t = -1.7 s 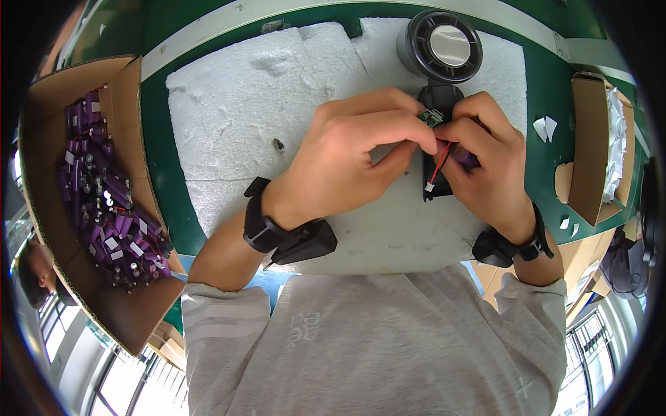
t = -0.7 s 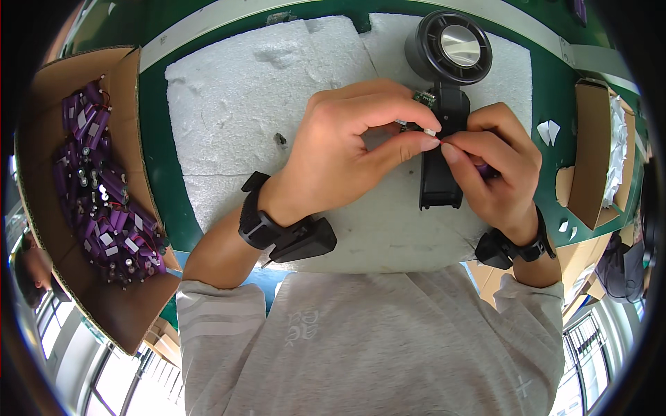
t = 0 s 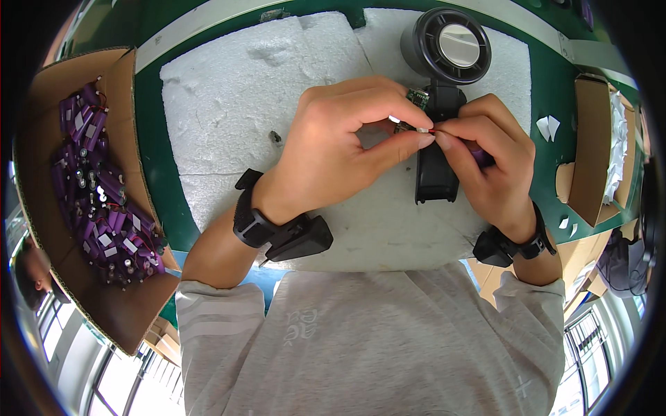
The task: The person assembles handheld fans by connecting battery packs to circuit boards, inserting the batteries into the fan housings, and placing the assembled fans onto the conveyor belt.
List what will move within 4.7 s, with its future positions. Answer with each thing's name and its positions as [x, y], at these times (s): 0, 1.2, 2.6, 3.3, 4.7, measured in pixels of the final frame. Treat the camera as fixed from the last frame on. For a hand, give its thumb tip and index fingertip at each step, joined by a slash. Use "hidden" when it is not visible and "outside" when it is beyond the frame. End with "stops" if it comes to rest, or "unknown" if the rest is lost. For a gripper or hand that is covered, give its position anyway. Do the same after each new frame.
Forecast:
left hand: [412, 142]/[421, 122] [400, 149]/[423, 111] [399, 129]/[432, 111] [414, 134]/[440, 97] [422, 131]/[441, 94]
right hand: [440, 136]/[444, 127] [440, 140]/[449, 134] [432, 132]/[448, 96] [439, 130]/[448, 104] [450, 122]/[456, 105]

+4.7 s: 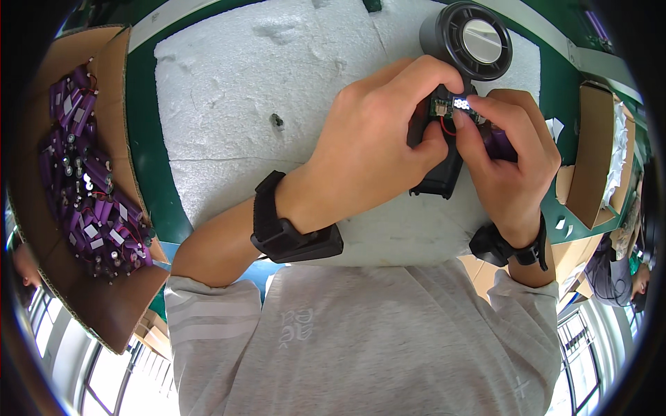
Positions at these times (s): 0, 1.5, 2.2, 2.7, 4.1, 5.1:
black handheld fan with circuit board: [456, 88] [434, 67] [432, 69] [432, 72] [428, 62] [426, 63]
purple battery pack: [499, 144] [482, 118] [481, 117] [480, 116] [485, 126] [493, 162]
left hand: [433, 123]/[457, 87] [397, 100]/[439, 76] [397, 100]/[440, 76] [396, 99]/[438, 75] [392, 98]/[431, 71] [407, 105]/[431, 74]
right hand: [462, 116]/[472, 100] [503, 135]/[506, 121] [506, 136]/[510, 127] [499, 137]/[503, 130] [478, 139]/[473, 91] [500, 234]/[463, 98]

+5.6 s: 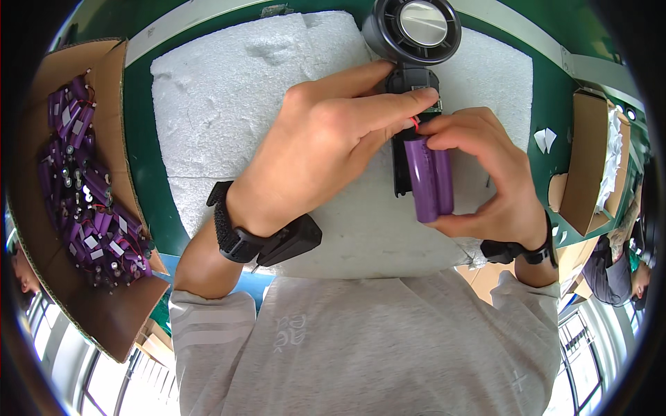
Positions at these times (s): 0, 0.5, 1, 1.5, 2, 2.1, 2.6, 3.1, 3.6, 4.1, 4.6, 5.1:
black handheld fan with circuit board: [414, 83] [419, 83] [420, 84] [423, 80] [410, 84] [410, 79] [434, 71] hidden hidden hidden hidden hidden
purple battery pack: [430, 177] [424, 168] [424, 159] [423, 149] [411, 138] [410, 133] [434, 127] outside stops
purple battery pack: hidden hidden hidden hidden hidden hidden hidden hidden hidden [57, 177] [474, 114] [464, 117]
left hand: [392, 120]/[427, 92] [379, 118]/[428, 93] [378, 119]/[428, 94] [394, 148]/[427, 90] [403, 151]/[424, 94] [399, 148]/[423, 92] [409, 142]/[430, 89] [245, 33]/outside [122, 169]/[98, 161] [54, 206]/[48, 193] [421, 21]/outside unknown
right hand: [434, 212]/[428, 144] [430, 206]/[426, 153] [424, 197]/[441, 179] [419, 181]/[428, 144] [413, 187]/[412, 123] [412, 186]/[412, 122] [424, 174]/[414, 123] [488, 42]/outside [445, 107]/[448, 104] [442, 105]/[443, 103] [458, 106]/[447, 72] [436, 131]/[436, 87]

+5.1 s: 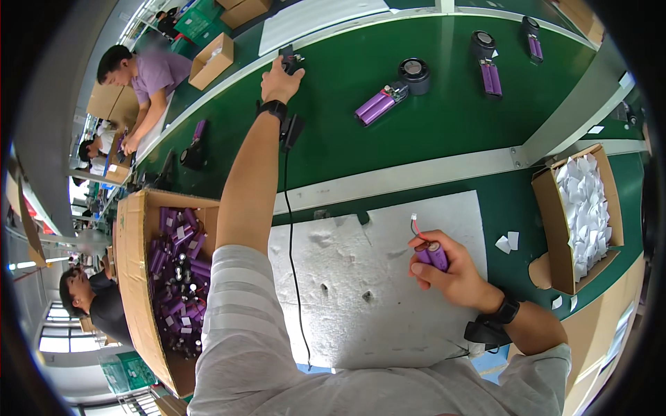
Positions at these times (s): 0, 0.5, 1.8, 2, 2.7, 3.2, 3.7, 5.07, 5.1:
black handheld fan with circuit board: [289, 60] [373, 203] [399, 255] [397, 259] [393, 262] [395, 261] [387, 265] stops
purple battery pack: [432, 257] [448, 255] [439, 289] [439, 291] [440, 290] [435, 274] [435, 280] [434, 298] [434, 298]
left hand: [298, 72]/[280, 59] [315, 216]/[343, 207] [400, 281]/[406, 267] [398, 285]/[406, 265] [396, 285]/[407, 279] [399, 291]/[402, 281] [401, 282]/[400, 275] [402, 291]/[405, 278] [402, 291]/[405, 278]
right hand: [415, 270]/[410, 245] [440, 239]/[437, 224] [420, 278]/[418, 274] [420, 280]/[417, 276] [423, 279]/[418, 276] [420, 283]/[418, 257] [416, 277]/[412, 263] [418, 282]/[422, 289] [418, 283]/[422, 289]

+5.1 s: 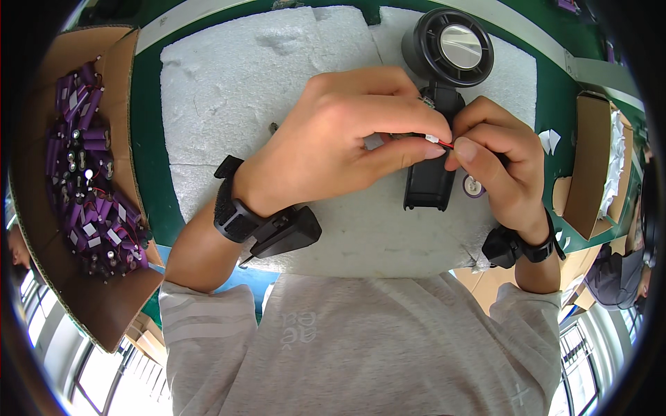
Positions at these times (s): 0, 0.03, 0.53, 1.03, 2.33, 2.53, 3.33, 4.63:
purple battery pack: [476, 181] [476, 181] [485, 174] [482, 173] [471, 171] [472, 171] [473, 171] [488, 156]
left hand: [419, 155]/[437, 133] [419, 155]/[437, 133] [424, 158]/[430, 137] [427, 153]/[425, 134] [406, 142]/[427, 101] [403, 138]/[425, 101] [400, 139]/[432, 120] [405, 120]/[442, 98]
right hand: [456, 147]/[451, 161] [456, 148]/[452, 160] [444, 152]/[453, 145] [443, 149]/[449, 143] [441, 153]/[441, 145] [444, 154]/[443, 146] [445, 153]/[442, 146] [440, 133]/[461, 101]

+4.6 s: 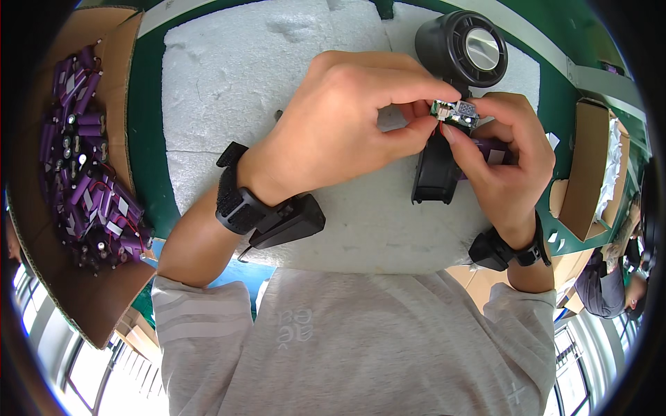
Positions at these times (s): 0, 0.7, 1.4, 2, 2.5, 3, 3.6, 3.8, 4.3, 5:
black handheld fan with circuit board: [452, 96] [450, 96] [449, 98] [451, 99] [451, 98] [451, 98] [450, 99] [451, 99] [446, 99] [429, 80]
purple battery pack: [489, 155] [489, 155] [489, 155] [489, 155] [489, 155] [489, 155] [489, 155] [489, 155] [489, 168] [474, 131]
left hand: [414, 115]/[453, 95] [415, 117]/[446, 104] [420, 128]/[454, 92] [428, 136]/[454, 96] [428, 130]/[441, 101] [428, 130]/[440, 100] [427, 133]/[459, 110] [429, 126]/[460, 114] [412, 128]/[455, 115] [404, 118]/[435, 95]
right hand: [447, 130]/[471, 99] [447, 128]/[458, 92] [457, 120]/[469, 99] [464, 125]/[469, 106] [464, 124]/[467, 102] [464, 124]/[466, 100] [465, 119]/[469, 103] [466, 120]/[471, 97] [468, 195]/[466, 110] [480, 158]/[486, 147]

